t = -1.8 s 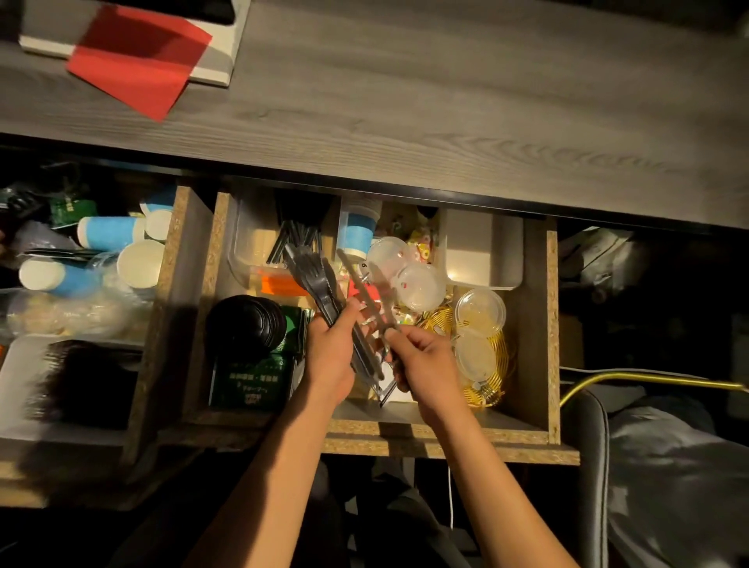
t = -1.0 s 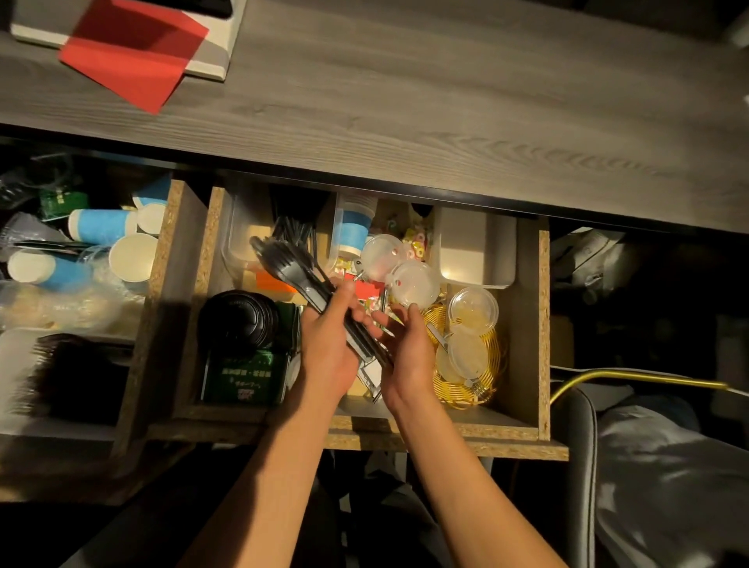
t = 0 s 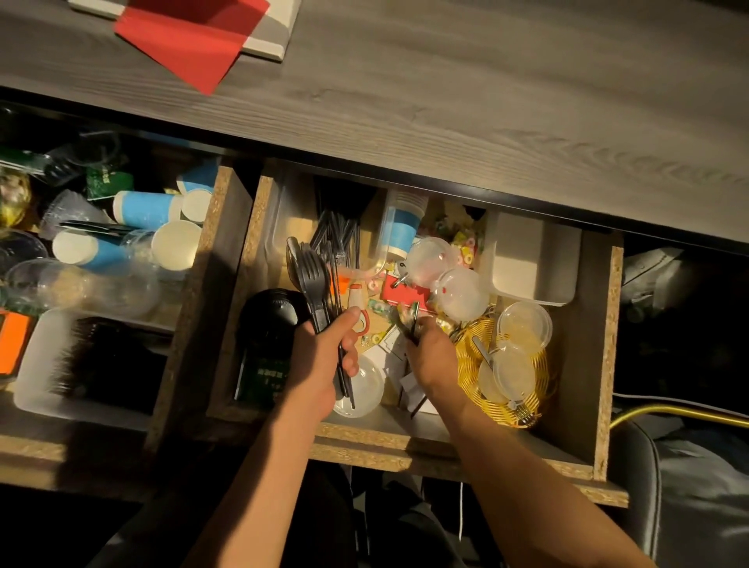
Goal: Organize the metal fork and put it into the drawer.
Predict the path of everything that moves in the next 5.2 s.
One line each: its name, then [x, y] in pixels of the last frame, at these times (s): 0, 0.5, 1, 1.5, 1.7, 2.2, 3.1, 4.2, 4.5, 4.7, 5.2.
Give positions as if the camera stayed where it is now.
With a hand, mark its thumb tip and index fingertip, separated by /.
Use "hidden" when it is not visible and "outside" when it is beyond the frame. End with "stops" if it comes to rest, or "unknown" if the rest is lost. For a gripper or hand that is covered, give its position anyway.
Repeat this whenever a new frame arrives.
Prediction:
bundle of metal cutlery: [321, 307] [343, 301] [409, 323] [367, 321] [368, 322] [368, 310] [557, 311] [700, 358] [658, 386] [629, 411] [598, 400]
metal knife: [413, 321] [474, 278] [440, 319] hidden hidden hidden hidden hidden hidden hidden hidden
metal fork: hidden hidden hidden [424, 343] [424, 343] [480, 300] [638, 298] hidden hidden hidden hidden
left hand: [358, 309]/[357, 320] [374, 304]/[373, 312] [447, 330]/[434, 319] [409, 324]/[397, 327] [401, 324]/[406, 331] [407, 315]/[383, 322] [615, 330]/[568, 318] [735, 416]/[697, 376] [687, 454]/[681, 437] [686, 455]/[662, 444] [615, 446]/[596, 448]
right hand: [409, 336]/[414, 327] [466, 284]/[452, 274] [445, 314]/[438, 311] [446, 342]/[442, 330] [439, 343]/[431, 327] [472, 296]/[467, 286] [618, 303]/[601, 288] [725, 284]/[695, 258] [662, 324]/[667, 297] [647, 333]/[654, 313] [690, 368]/[668, 273]

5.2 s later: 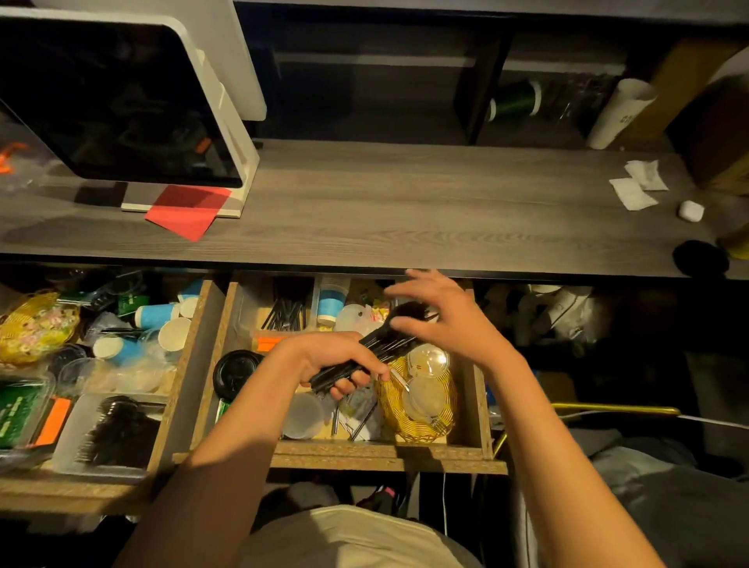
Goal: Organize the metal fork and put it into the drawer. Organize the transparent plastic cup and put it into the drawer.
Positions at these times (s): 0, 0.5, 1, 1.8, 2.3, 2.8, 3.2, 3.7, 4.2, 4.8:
bundle of metal cutlery: [369, 349] [344, 363] [373, 344] [423, 332] [422, 308] [415, 310] stops
small bunch of metal forks: hidden hidden hidden hidden hidden hidden hidden hidden [390, 352] [355, 348]
left hand: [388, 374]/[386, 381] [370, 372]/[369, 390] [349, 295]/[369, 321] [412, 305]/[417, 316] [396, 298]/[410, 308] [400, 298]/[410, 305] [360, 347]/[371, 344] [365, 378]/[371, 388] [401, 349]/[414, 361] [359, 360]/[373, 367]
right hand: [388, 320]/[383, 285] [384, 381]/[379, 360] [393, 381]/[392, 367] [411, 346]/[414, 346] [418, 297]/[411, 307] [447, 298]/[437, 304] [408, 348]/[399, 347] [404, 382]/[410, 381] [427, 344]/[416, 348] [407, 350]/[415, 355]

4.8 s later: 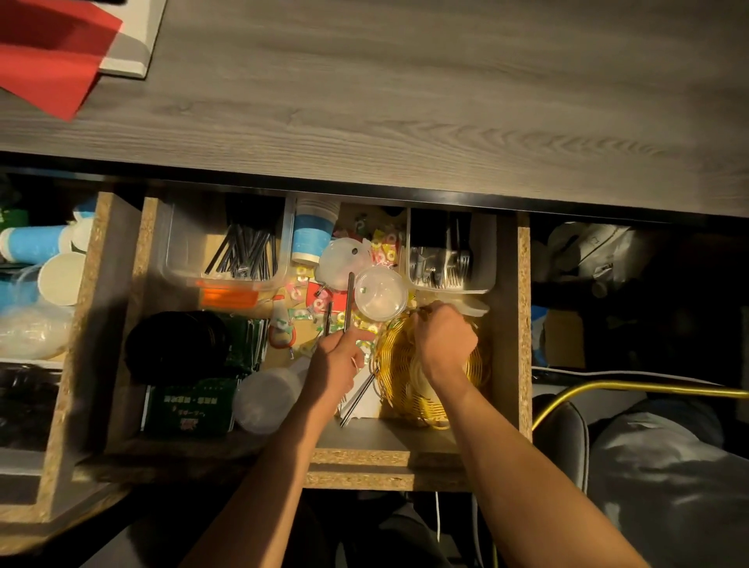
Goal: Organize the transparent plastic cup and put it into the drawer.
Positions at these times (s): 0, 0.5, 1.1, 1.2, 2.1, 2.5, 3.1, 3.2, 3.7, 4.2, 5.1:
small bunch of metal forks: [349, 310] [391, 302] [324, 309] [324, 305] [334, 304] [372, 291] [435, 338] [439, 344] [425, 296] [457, 267] hidden
metal fork: hidden hidden hidden hidden [405, 296] [431, 304] hidden hidden hidden hidden hidden
clear plastic cup lid: [466, 306] [466, 306] [466, 306] [466, 306] [466, 306] [466, 306] [466, 306] [466, 306] [466, 306] [454, 305] [436, 305]
left hand: [354, 329]/[373, 339] [396, 316]/[415, 312] [338, 315]/[348, 336] [337, 310]/[353, 320] [340, 302]/[359, 306] [387, 296]/[404, 292] [455, 326]/[463, 352] [463, 335]/[468, 358] [424, 279]/[443, 285] [431, 264]/[446, 274] [392, 312]/[401, 308]
right hand: [421, 309]/[431, 315] [457, 306]/[448, 305] [395, 297]/[385, 314] [389, 305]/[377, 316] [396, 291]/[394, 286] [474, 245]/[472, 230] [459, 273]/[448, 261] [465, 276]/[451, 266] [451, 308]/[425, 316] [466, 266]/[460, 268] [451, 306]/[447, 299]

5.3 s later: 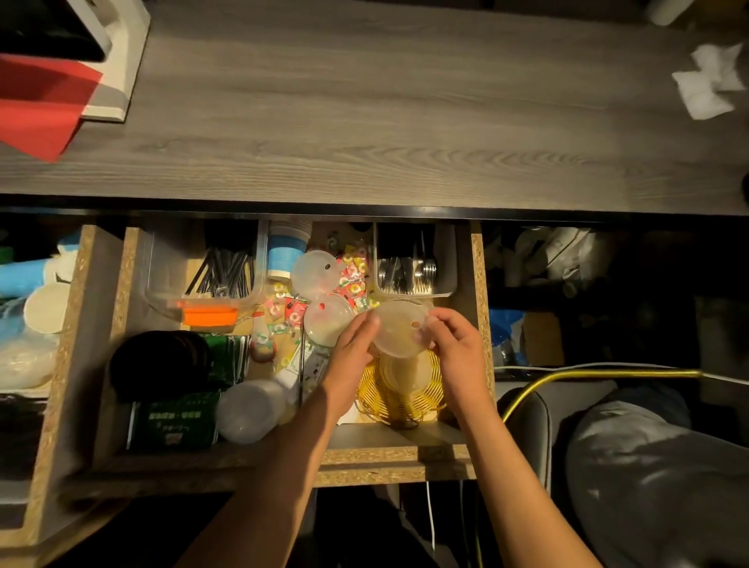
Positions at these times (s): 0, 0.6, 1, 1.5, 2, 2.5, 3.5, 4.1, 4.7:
clear plastic cup lid: [401, 328] [333, 352] [324, 356] [330, 326] [303, 312] [245, 284] [197, 290] [201, 271] [192, 266]
clear plastic cup lid: [406, 370] [401, 363] [397, 363] [396, 312] [331, 299] [265, 278] [223, 286] [233, 268] [321, 210]
left hand: [377, 318]/[382, 308] [323, 355]/[324, 343] [314, 352]/[312, 339] [319, 327]/[324, 313] [286, 295]/[319, 296] [223, 259]/[251, 252] [130, 249]/[164, 234] [124, 228]/[148, 197] [133, 232]/[153, 200]
right hand: [427, 318]/[416, 313] [379, 382]/[419, 339] [374, 382]/[411, 347] [376, 319]/[399, 285] [298, 279]/[303, 276] [256, 249]/[240, 253] [218, 229]/[217, 218] [204, 228]/[224, 201] [346, 181]/[329, 167]

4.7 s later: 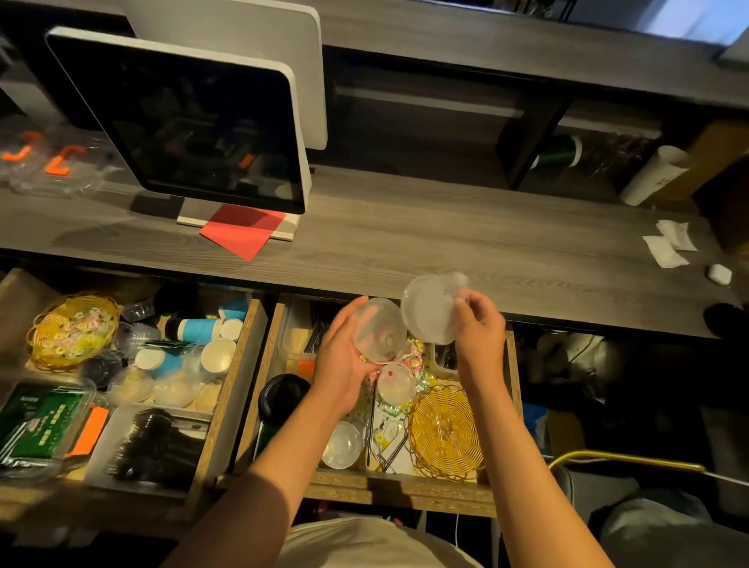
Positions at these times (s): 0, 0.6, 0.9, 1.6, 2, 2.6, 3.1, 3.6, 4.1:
clear plastic cup lid: [379, 330] [396, 337] [402, 347] [390, 350] [381, 372] [357, 375] [354, 375] [362, 372] [362, 377]
clear plastic cup lid: [433, 308] [404, 335] [402, 347] [390, 350] [381, 372] hidden hidden hidden hidden
clear plastic cup lid: [396, 383] [396, 383] hidden hidden hidden [397, 381] [402, 377] [367, 372] [363, 377]
left hand: [363, 311]/[370, 298] [369, 313]/[379, 315] [371, 320]/[411, 326] [392, 337]/[393, 316] [375, 357]/[380, 346] [350, 361]/[350, 351] [342, 355]/[348, 352] [354, 345]/[360, 351] [363, 363]/[361, 353]
right hand: [459, 298]/[451, 291] [424, 317]/[420, 302] [413, 313]/[402, 299] [415, 329]/[407, 314] [397, 347]/[384, 339] [402, 377]/[415, 366] [416, 366]/[412, 364] [382, 358]/[380, 353] [376, 355]/[373, 346]

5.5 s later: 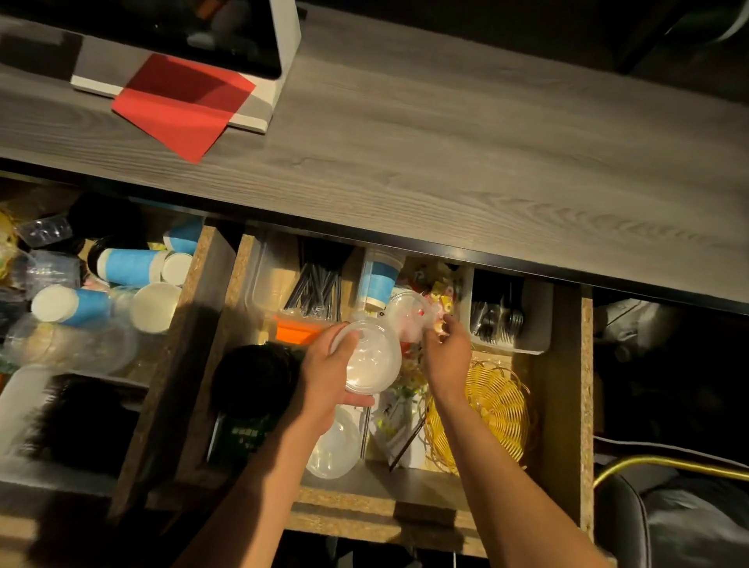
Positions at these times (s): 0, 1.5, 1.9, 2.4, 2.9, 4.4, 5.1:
clear plastic cup lid: [367, 356] [356, 401] [368, 382] [411, 400] [342, 382] [414, 380] [481, 424]
clear plastic cup lid: [410, 315] [363, 394] [368, 382] hidden hidden hidden hidden
black straws: [406, 445] [406, 445] [406, 445] [406, 445] [400, 454] [479, 399] [523, 430]
left hand: [355, 332]/[359, 322] [350, 375]/[353, 359] [348, 364]/[351, 343] [392, 399]/[384, 373] [339, 373]/[328, 351] [393, 359]/[391, 342] [464, 412]/[464, 396]
right hand: [427, 323]/[440, 315] [383, 362]/[372, 335] [383, 355]/[369, 337] [419, 393]/[416, 366] [413, 462]/[388, 440] [467, 366]/[457, 365] [498, 410]/[503, 404]

